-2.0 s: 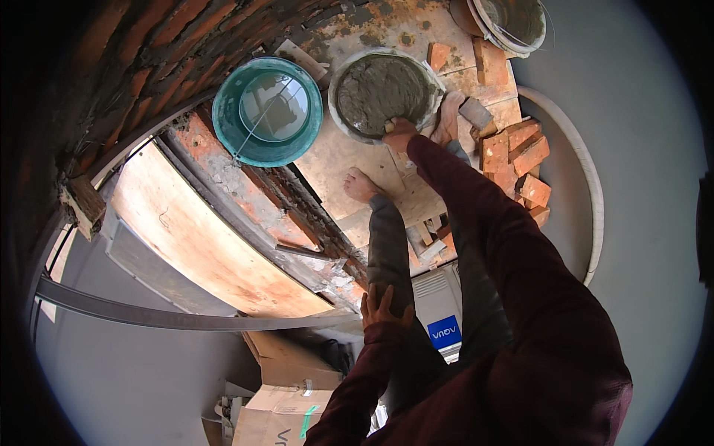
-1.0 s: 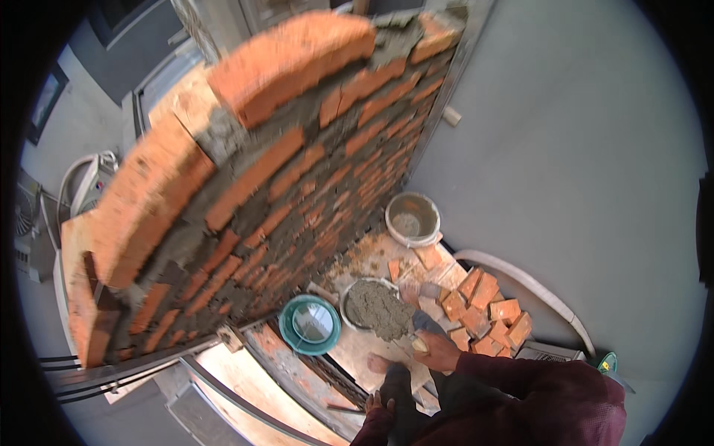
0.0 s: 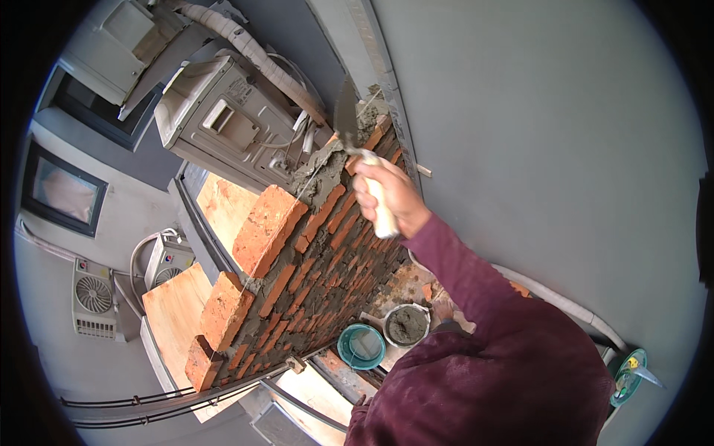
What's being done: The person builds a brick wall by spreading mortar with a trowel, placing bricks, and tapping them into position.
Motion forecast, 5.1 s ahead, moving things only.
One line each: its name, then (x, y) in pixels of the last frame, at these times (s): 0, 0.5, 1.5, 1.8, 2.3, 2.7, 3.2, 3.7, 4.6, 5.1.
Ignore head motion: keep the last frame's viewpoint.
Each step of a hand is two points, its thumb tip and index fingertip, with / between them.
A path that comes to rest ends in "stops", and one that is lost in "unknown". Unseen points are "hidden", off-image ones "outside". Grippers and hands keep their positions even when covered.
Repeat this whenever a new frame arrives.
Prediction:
steel trowel with pale handle: (355, 147) (370, 192) (364, 159) (368, 138) (386, 123) (371, 192) (359, 111) (310, 139) (517, 382) (473, 394)
left hand: (372, 393)/(366, 390) (379, 378)/(381, 375) (378, 377)/(378, 376) (376, 379)/(376, 378) (377, 374)/(378, 374) (366, 375)/(367, 375) (373, 374)/(375, 374) (384, 371)/(384, 371) (397, 403)/(393, 395) (443, 360)/(438, 353)
right hand: (362, 164)/(362, 169) (382, 204)/(378, 218) (386, 154)/(410, 159) (386, 130)/(409, 132) (410, 117)/(430, 121) (391, 204)/(383, 215) (400, 145)/(398, 134) (341, 125)/(341, 123) (506, 385)/(507, 386) (457, 403)/(460, 404)

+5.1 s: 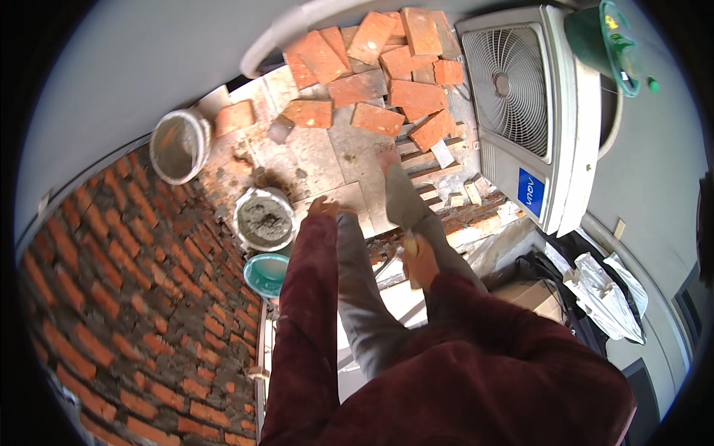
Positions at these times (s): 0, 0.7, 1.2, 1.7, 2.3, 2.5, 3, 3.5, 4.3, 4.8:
steel trowel with pale handle: (406, 217) (438, 214) (439, 178) (333, 133) (213, 89) (193, 93) (94, 183) hidden hidden hidden
whole orange brick: (377, 119) (368, 121) (283, 289) hidden hidden hidden hidden hidden hidden hidden
left hand: (338, 203)/(328, 199) (378, 115)/(364, 124) (278, 254)/(304, 225) unknown
right hand: (401, 251)/(407, 246) (430, 254)/(434, 249) (438, 217)/(439, 215) (349, 167)/(352, 158) (250, 125)/(250, 111) (233, 128)/(234, 109) (127, 210)/(122, 170) unknown

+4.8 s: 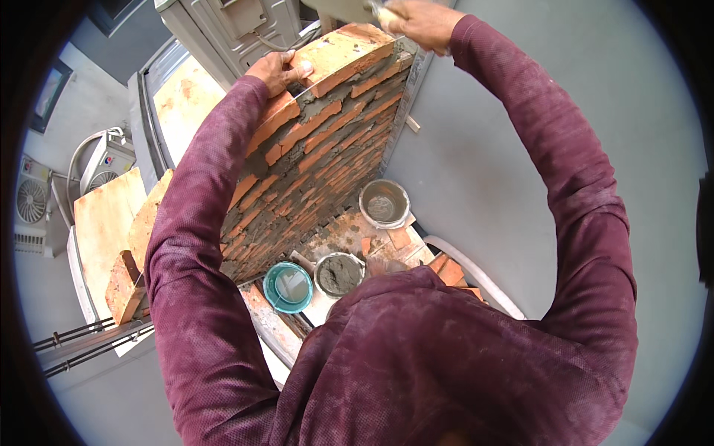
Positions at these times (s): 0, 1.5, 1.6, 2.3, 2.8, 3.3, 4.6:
steel trowel with pale handle: (359, 9) (392, 14) (366, 16) (321, 137) (339, 250) (365, 267) (353, 286)
whole orange brick: (340, 56) (366, 49) (339, 59) (361, 54) stops
left hand: (314, 69)/(300, 58) (331, 53)/(324, 34) (302, 70)/(294, 49) (330, 46)/(333, 51) (244, 271)/(299, 231) (364, 382)/(354, 364) (355, 373)/(351, 363)
right hand: (385, 29)/(384, 22) (412, 38)/(410, 24) (401, 34)/(406, 46) (330, 162)/(309, 175) (350, 275)/(355, 268) (375, 277)/(377, 274) (356, 293)/(359, 291)

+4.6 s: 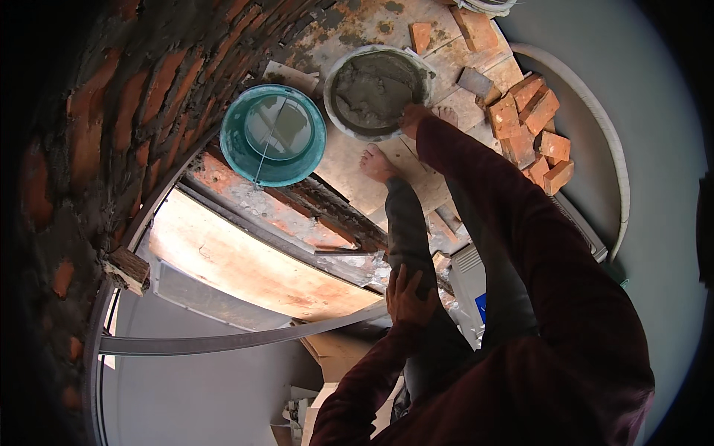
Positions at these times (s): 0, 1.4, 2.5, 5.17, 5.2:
steel trowel with pale handle: (397, 114) (676, 355) hidden (686, 272) (668, 265)
left hand: (432, 293)/(420, 273) (396, 258)/(376, 233) (344, 246)/(325, 226) (322, 252)/(320, 239) (328, 251)/(325, 235)
right hand: (406, 128)/(408, 124) (611, 411)/(655, 338) unknown

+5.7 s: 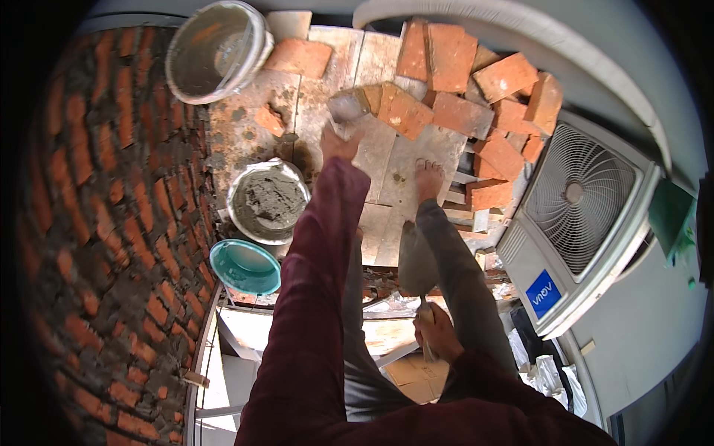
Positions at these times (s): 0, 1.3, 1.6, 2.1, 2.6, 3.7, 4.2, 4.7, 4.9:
steel trowel with pale handle: (419, 279) (446, 147) (411, 76) (297, 29) hidden hidden hidden hidden hidden
right hand: (415, 318)/(418, 315) (429, 227)/(437, 222) (436, 265)/(449, 223) (371, 222)/(383, 159) unknown

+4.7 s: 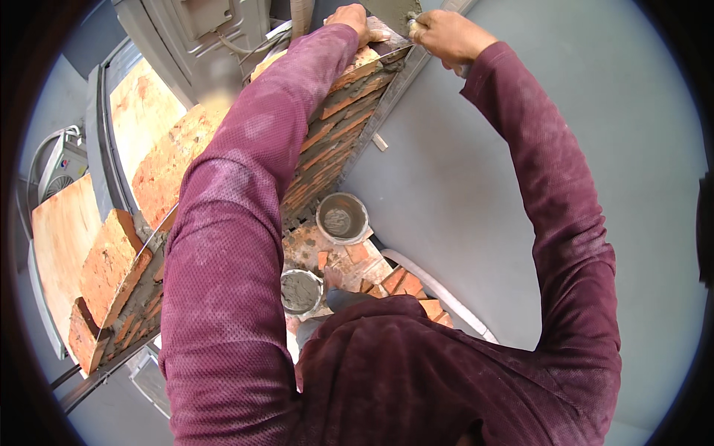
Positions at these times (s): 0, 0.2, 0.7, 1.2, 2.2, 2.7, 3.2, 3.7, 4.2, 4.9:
steel trowel with pale handle: (402, 16) (396, 16) (398, 21) (428, 24) (273, 177) (327, 278) (293, 282) (310, 304) (308, 304) (315, 302)
left hand: (385, 37)/(361, 23) (380, 37)/(355, 24) (379, 39)/(354, 26) (372, 34)/(348, 21) outside (305, 363)/(303, 357) (366, 380)/(353, 374) (364, 381)/(353, 376) (359, 385)/(349, 378) (351, 383)/(338, 375)
right hand: (408, 40)/(416, 30) (422, 42)/(428, 36) (414, 45)/(421, 41) (449, 58)/(441, 63) (284, 211)/(277, 212) (348, 291)/(345, 278) (302, 281)/(299, 278) (316, 312)/(316, 301) (319, 314)/(317, 310) (335, 313)/(326, 304)

